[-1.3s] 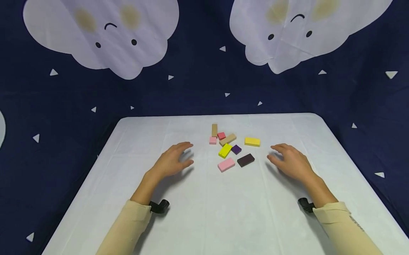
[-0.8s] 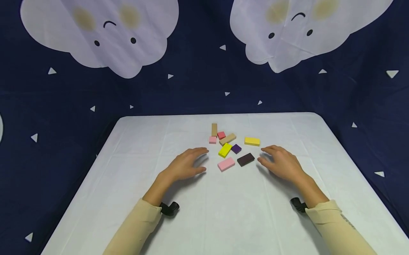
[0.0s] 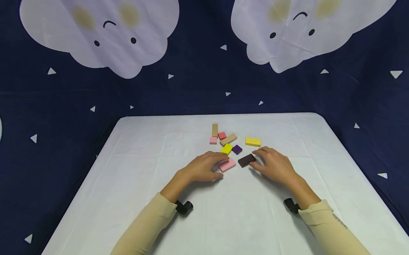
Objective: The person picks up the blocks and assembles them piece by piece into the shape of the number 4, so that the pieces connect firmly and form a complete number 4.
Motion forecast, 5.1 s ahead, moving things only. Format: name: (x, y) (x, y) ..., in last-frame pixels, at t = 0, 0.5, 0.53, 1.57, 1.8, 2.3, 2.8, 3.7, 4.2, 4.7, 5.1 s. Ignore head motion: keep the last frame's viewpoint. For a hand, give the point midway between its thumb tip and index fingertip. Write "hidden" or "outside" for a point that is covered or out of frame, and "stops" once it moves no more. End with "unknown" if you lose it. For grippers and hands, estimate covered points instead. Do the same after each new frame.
dark brown rectangular block: (247, 160) (247, 160) (247, 160) (247, 161) (247, 161) (247, 161) (246, 160) (246, 160) (245, 160) (244, 163) (242, 168)
right hand: (252, 158) (250, 161) (249, 161) (249, 161) (249, 162) (247, 162) (247, 162) (246, 161) (247, 162) (245, 164) (243, 169)

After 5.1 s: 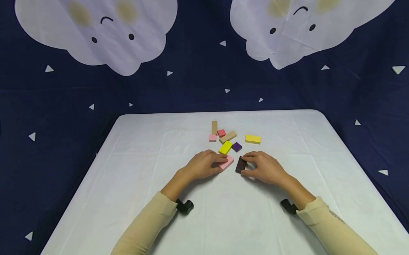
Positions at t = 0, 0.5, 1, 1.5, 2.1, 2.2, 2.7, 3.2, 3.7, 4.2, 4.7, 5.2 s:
dark brown rectangular block: (242, 165) (239, 174) (234, 183) (232, 189) stops
right hand: (242, 166) (240, 174) (235, 184) (232, 191) (232, 192) (231, 193) (231, 190) (234, 170) (234, 160) (237, 157) (237, 151) (236, 147)

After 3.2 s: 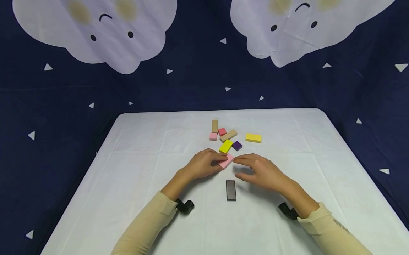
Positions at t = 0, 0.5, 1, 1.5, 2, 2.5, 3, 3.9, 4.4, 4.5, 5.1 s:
right hand: (235, 169) (234, 159) (238, 155) (237, 150) (236, 146) (238, 148) (240, 146) stops

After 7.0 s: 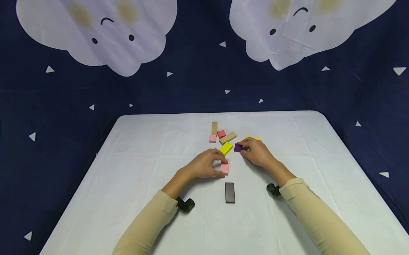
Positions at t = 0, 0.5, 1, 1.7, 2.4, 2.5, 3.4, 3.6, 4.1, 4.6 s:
left hand: (227, 171) (226, 172) (226, 172) (227, 171) (226, 172) (226, 172) (229, 174) (232, 173) (230, 178) (231, 179)

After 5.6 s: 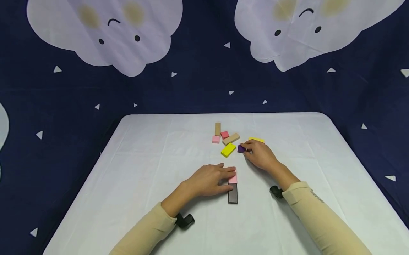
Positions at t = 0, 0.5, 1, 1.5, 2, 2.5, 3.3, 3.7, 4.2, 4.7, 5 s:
small purple block: (242, 149) (241, 148) (241, 149) (241, 149) (241, 149) (240, 150) (235, 156) (233, 160) stops
right hand: (243, 148) (243, 148) (243, 149) (243, 148) (243, 148) (241, 149) (237, 156) (235, 160) stops

